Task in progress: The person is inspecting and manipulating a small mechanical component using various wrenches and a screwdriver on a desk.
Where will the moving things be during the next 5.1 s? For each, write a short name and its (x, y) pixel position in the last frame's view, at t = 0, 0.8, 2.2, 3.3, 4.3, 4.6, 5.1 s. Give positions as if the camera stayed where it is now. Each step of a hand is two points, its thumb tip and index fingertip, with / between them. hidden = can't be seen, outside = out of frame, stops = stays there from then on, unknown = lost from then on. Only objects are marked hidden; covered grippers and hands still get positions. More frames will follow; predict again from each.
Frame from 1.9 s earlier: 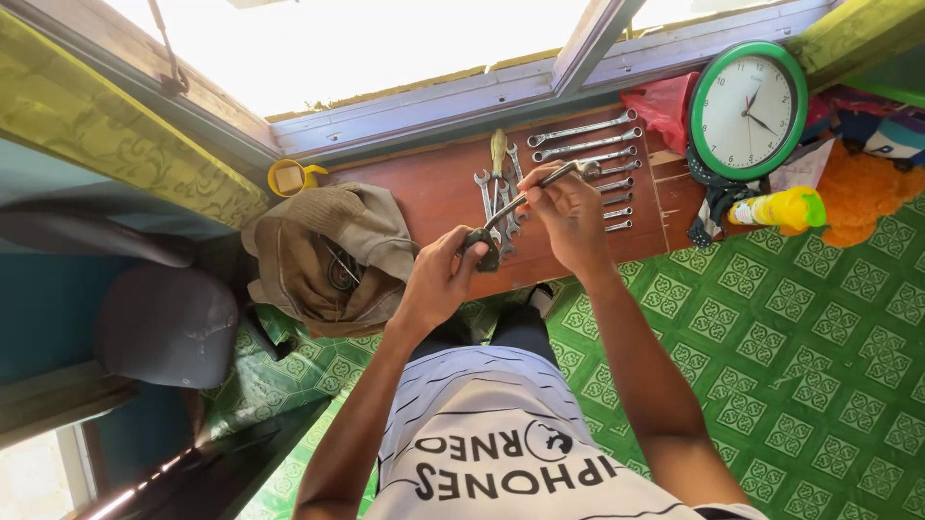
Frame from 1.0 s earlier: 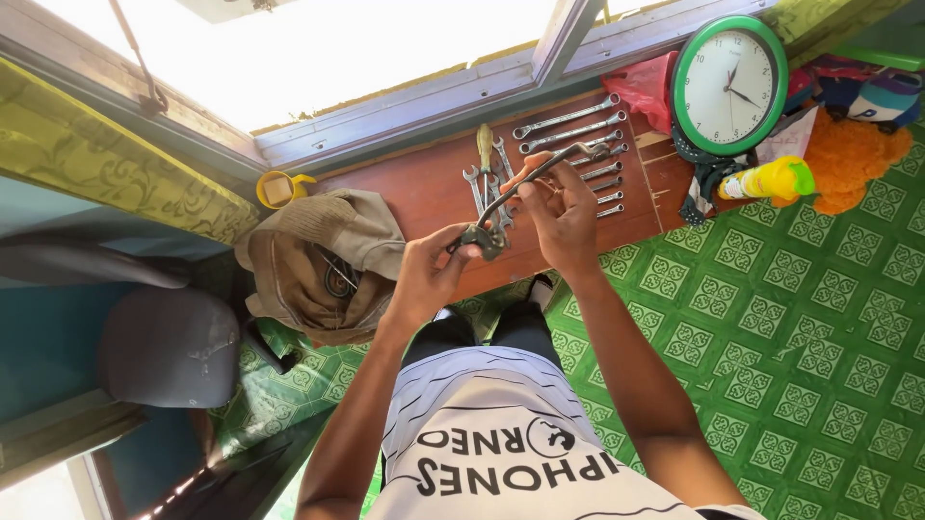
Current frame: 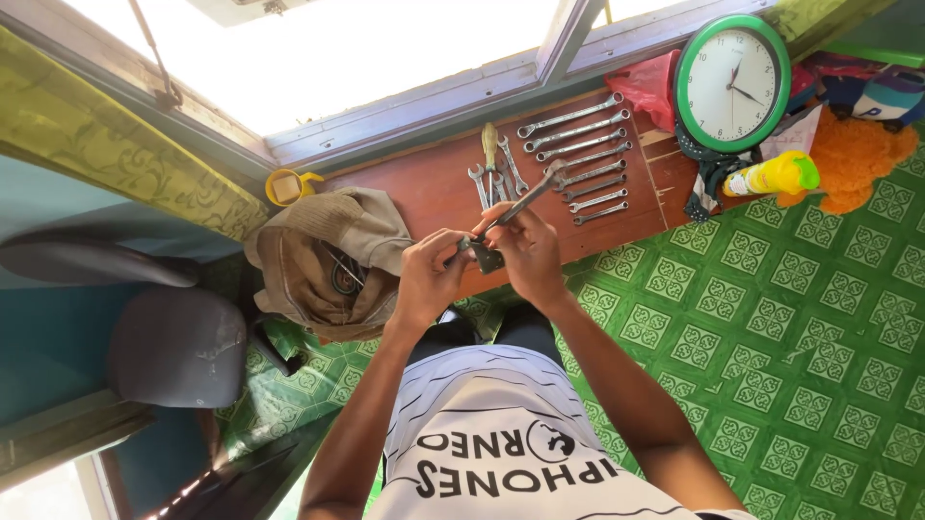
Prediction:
dark dotted cleaning rag: (483, 254) (491, 242) (512, 214) (582, 149) (400, 283) (326, 303) (294, 312)
long offset ring wrench: (523, 202) (564, 194) (593, 161) (616, 119) (408, 225) (355, 279) (324, 273)
left hand: (469, 250)/(473, 234) (476, 257)/(486, 237) (508, 211)/(514, 203) (579, 161)/(577, 144) (394, 288)/(404, 281) (314, 306)/(336, 303) (306, 305)/(284, 312)
right hand: (488, 229)/(488, 215) (538, 197)/(532, 194) (569, 179)/(568, 174) (584, 156)/(543, 144) (460, 223)/(451, 231) (398, 273)/(397, 292) (348, 275)/(352, 292)

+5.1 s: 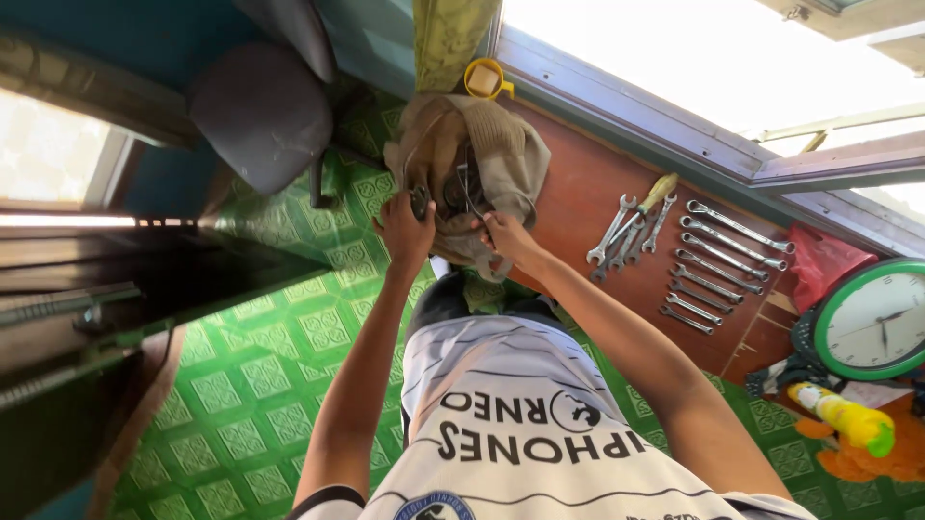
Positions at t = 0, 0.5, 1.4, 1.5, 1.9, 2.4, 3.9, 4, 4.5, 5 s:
dark dotted cleaning rag: (419, 202) (415, 193) (453, 197) (473, 201) (570, 244) (624, 255) (585, 269) (583, 265) (597, 287) (574, 250)
large silver open-end wrench: (611, 230) (611, 230) (611, 230) (611, 230) (611, 230) (602, 232) (596, 250) stops
yellow-handled screwdriver: (646, 205) (646, 205) (646, 205) (646, 205) (646, 205) (646, 205) (611, 251) (610, 250) (615, 266) (617, 280)
small silver open-end wrench: (659, 222) (659, 222) (659, 222) (659, 222) (659, 222) (644, 233) (628, 260) (628, 259) (624, 263) (619, 267)
left hand: (433, 206)/(411, 195) (416, 203)/(410, 174) (464, 209)/(452, 189) (484, 213)/(474, 196) (577, 255)/(567, 245) (613, 262)/(624, 245) (587, 275)/(583, 267) (586, 273)/(581, 265) (607, 300)/(600, 285) (579, 263)/(570, 250)
right hand: (486, 214)/(474, 228) (458, 199)/(456, 205) (481, 231)/(487, 206) (500, 232)/(501, 216) (634, 269)/(641, 257) (623, 263)/(650, 230) (601, 273)/(623, 259) (603, 266)/(617, 258) (612, 273)/(624, 270) (613, 284)/(628, 282)

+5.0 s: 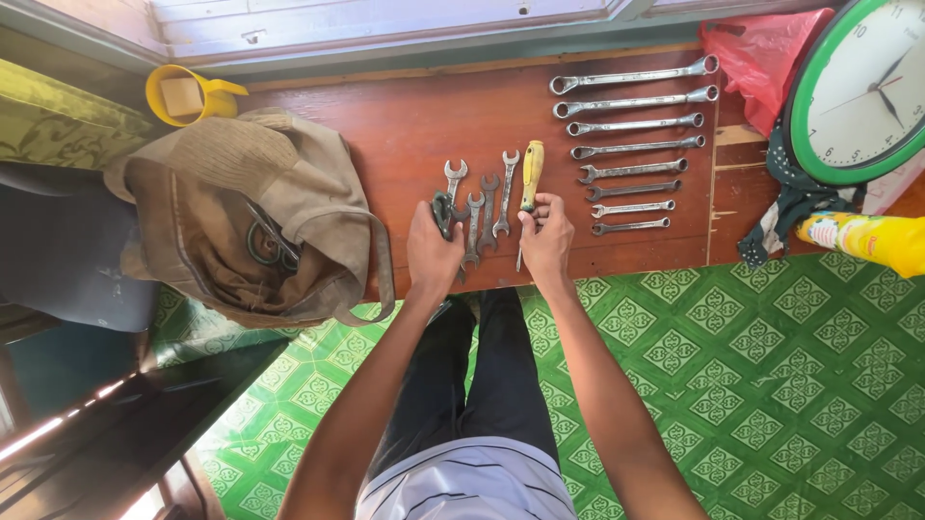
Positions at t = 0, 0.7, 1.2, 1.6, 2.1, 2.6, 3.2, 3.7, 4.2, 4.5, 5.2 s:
dark dotted cleaning rag: (442, 212) (430, 208) (418, 211) (449, 243) (521, 361) (663, 421) (775, 386) (788, 388) (764, 374) (737, 397) (666, 454)
large silver open-end wrench: (451, 198) (448, 207) (449, 210) (488, 252) (587, 419) outside (811, 429) (810, 415) (779, 358) (744, 403) (667, 461)
yellow-handled screwdriver: (528, 199) (529, 201) (527, 202) (531, 214) (558, 278) stops
left hand: (459, 224)/(438, 215) (450, 229)/(429, 218) (443, 231)/(422, 219) (491, 268)/(468, 232) (578, 421)/(573, 347) outside/(680, 419) (752, 375)/(729, 343) (760, 380)/(730, 354) (713, 423)/(751, 357) (686, 395)/(719, 386) (640, 481)/(664, 466)
right hand: (521, 212)/(536, 198) (515, 215)/(545, 191) (516, 216)/(542, 192) (510, 227)/(528, 198) (559, 320)/(523, 289) (679, 338)/(660, 309) (759, 403)/(772, 344) (758, 403)/(793, 346) (739, 362)/(748, 335) (706, 410)/(718, 365) (658, 468)/(638, 445)

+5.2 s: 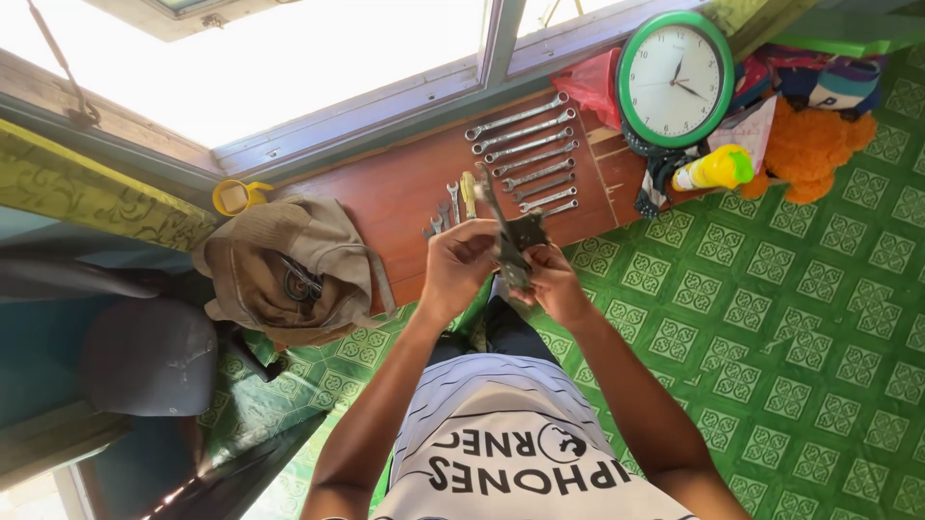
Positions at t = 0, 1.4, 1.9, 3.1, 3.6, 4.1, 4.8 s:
dark dotted cleaning rag: (519, 244) (449, 250) (491, 201) (464, 188) (464, 168) (446, 164) (434, 181)
large silver open-end wrench: (500, 224) (446, 260) (506, 226) (495, 202) (484, 191) (452, 188) (437, 191)
left hand: (501, 250)/(503, 231) (442, 252)/(439, 256) (474, 202)/(464, 184) (464, 204)/(443, 185) (458, 183)/(445, 158) (432, 177)/(425, 157) (423, 194)/(423, 179)
right hand: (529, 266)/(520, 264) (466, 302)/(459, 292) (534, 259)/(524, 252) (531, 221)/(525, 234) (505, 201)/(489, 228) (470, 208)/(460, 214) (454, 218)/(447, 218)

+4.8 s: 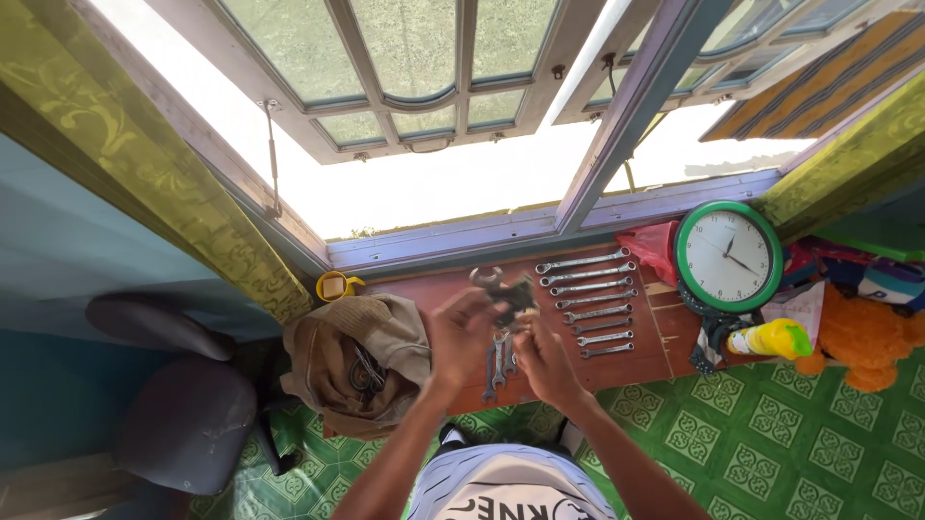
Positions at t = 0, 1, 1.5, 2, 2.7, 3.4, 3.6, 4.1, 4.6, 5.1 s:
dark dotted cleaning rag: (513, 299) (563, 335) (559, 342) (547, 338) (568, 327) (591, 334) (591, 341) (594, 358) (584, 317) (594, 304)
large silver open-end wrench: (507, 306) (585, 289) (585, 292) (579, 291) (583, 298) (618, 300) (625, 300) (612, 306) (593, 302) (601, 311)
left hand: (502, 308)/(503, 296) (565, 322)/(562, 319) (568, 331)/(555, 341) (555, 343)/(553, 324) (562, 336)/(568, 309) (581, 336)/(587, 314) (584, 343)/(586, 322) (586, 366)/(586, 352) (580, 327)/(582, 306) (589, 308)/(585, 274)
right hand: (519, 332)/(511, 331) (582, 304)/(584, 291) (577, 298)/(578, 294) (567, 310)/(570, 280) (574, 315)/(584, 291) (602, 317)/(616, 301) (610, 318)/(625, 301) (603, 329)/(612, 314) (606, 324)/(596, 294) (608, 330)/(594, 314)

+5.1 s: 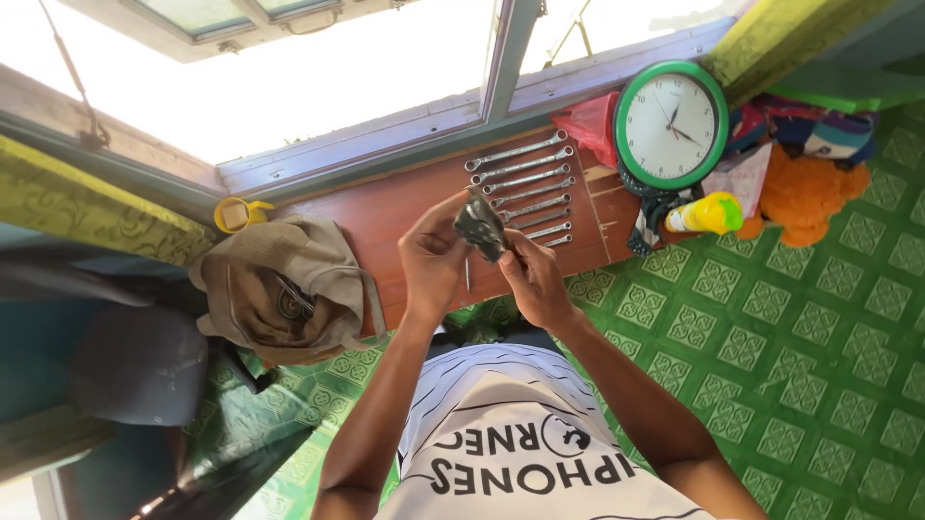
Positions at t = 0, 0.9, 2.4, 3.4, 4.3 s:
dark dotted cleaning rag: (480, 227) (477, 231) (490, 251) (448, 226) (424, 234)
large silver open-end wrench: (494, 231) (499, 245) hidden (466, 245) (414, 220)
left hand: (476, 231)/(466, 193) (468, 242)/(479, 214) (491, 239)/(475, 216) (438, 219)/(430, 192) (414, 239)/(415, 213)
right hand: (501, 252)/(490, 235) (502, 254)/(495, 265) (510, 260)/(517, 269) (481, 259)/(475, 278) (436, 245)/(434, 272)

